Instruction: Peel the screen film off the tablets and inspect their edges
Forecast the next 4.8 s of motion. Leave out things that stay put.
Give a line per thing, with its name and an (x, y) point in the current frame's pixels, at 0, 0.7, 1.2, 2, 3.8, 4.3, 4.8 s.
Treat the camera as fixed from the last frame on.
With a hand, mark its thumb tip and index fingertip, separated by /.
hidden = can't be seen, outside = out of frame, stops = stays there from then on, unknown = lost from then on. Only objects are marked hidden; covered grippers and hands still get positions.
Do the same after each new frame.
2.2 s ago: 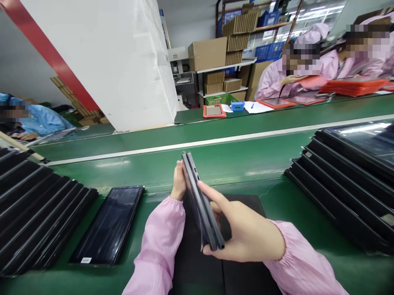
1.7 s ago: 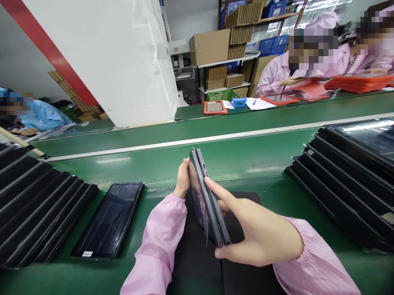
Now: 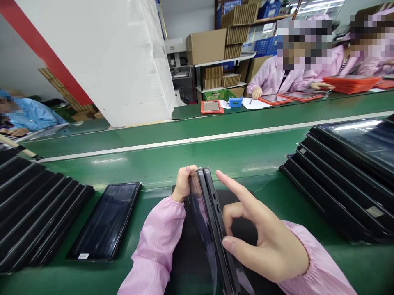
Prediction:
grey tablet: (220, 234) (223, 234) (224, 236) (224, 236) (221, 211) (191, 200) (195, 195)
grey tablet: (207, 234) (209, 234) (210, 236) (210, 236) (207, 224) (184, 203) (186, 199)
left hand: (189, 164)/(192, 179) (193, 168)/(199, 184) (195, 170)/(200, 185) (195, 169)/(200, 186) (172, 157)/(183, 167) (163, 148)/(171, 161) (167, 149)/(167, 162)
right hand: (226, 232)/(218, 169) (226, 234)/(217, 174) (229, 234)/(216, 175) (228, 236)/(216, 176) (226, 247)/(230, 182) (203, 257)/(189, 213) (214, 252)/(198, 221)

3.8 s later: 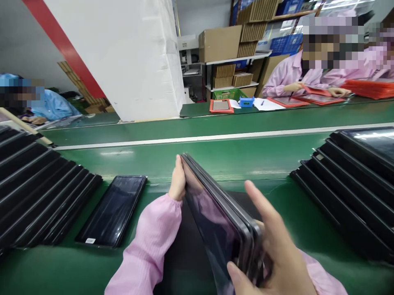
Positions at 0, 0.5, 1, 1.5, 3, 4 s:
grey tablet: (229, 211) (197, 197) (201, 193) (202, 197) (199, 205) (203, 214)
grey tablet: (214, 223) (190, 200) (192, 196) (193, 200) (191, 208) (194, 215)
left hand: (180, 153)/(191, 164) (172, 144)/(179, 157) (176, 145)/(174, 158) (176, 145)/(175, 158) (178, 148)/(191, 156) (184, 150)/(197, 154)
right hand: (233, 249)/(243, 182) (207, 256)/(194, 210) (218, 252)/(203, 219) (221, 262)/(207, 225) (207, 247)/(204, 232) (204, 237)/(214, 235)

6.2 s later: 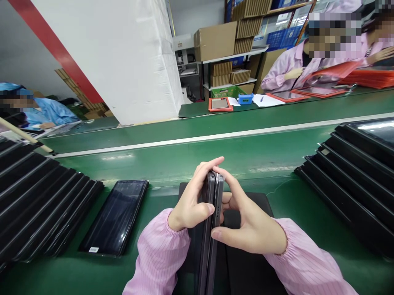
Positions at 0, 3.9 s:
grey tablet: (215, 231) (218, 214)
grey tablet: (206, 231) (206, 218)
right hand: (210, 232)/(212, 167) (236, 269)/(206, 198)

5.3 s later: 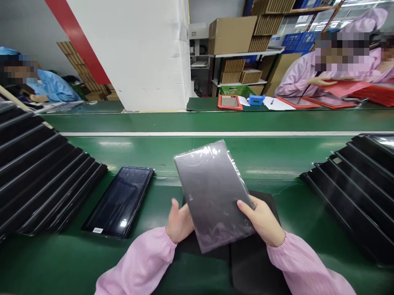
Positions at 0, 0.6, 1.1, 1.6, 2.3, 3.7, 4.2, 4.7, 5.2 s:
grey tablet: (214, 195) (215, 193) (217, 192) (206, 192) (204, 186) (209, 187) (209, 187) (215, 189) (218, 192)
clear protective film: (213, 193) (214, 193) (201, 208) (188, 224) (191, 226) (191, 230) (191, 229) (207, 193) (217, 190)
black rectangular mat: (257, 250) (257, 250) (257, 250) (257, 250) (258, 210) (265, 197) stops
left hand: (188, 205)/(206, 200) (213, 222)/(212, 205) (212, 221)/(211, 204) (198, 216)/(193, 211) (198, 212)/(194, 210) (205, 215)/(199, 213) (206, 215)/(195, 220) (207, 212)/(207, 202) (212, 214)/(212, 202)

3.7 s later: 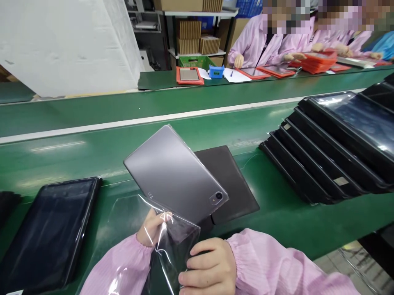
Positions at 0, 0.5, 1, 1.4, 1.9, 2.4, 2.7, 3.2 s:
grey tablet: (175, 179) (175, 180) (179, 182) (185, 183) (202, 190) (239, 174) (228, 180) (230, 180)
grey tablet: hidden hidden hidden hidden (160, 191) (139, 181) (139, 182) hidden
clear protective film: (154, 242) (154, 241) (163, 195) (183, 182) (202, 189) hidden hidden hidden
left hand: (172, 214)/(167, 212) (173, 215)/(162, 223) (173, 211)/(174, 197) (178, 213)/(179, 197) (178, 212)/(175, 201) (137, 200)/(134, 190) (134, 201)/(132, 190) unknown
right hand: outside/(181, 293) outside (212, 211)/(205, 213) (213, 192)/(213, 180) (235, 205)/(235, 195) (254, 204)/(256, 200) (224, 212)/(210, 207) (226, 207)/(209, 200)

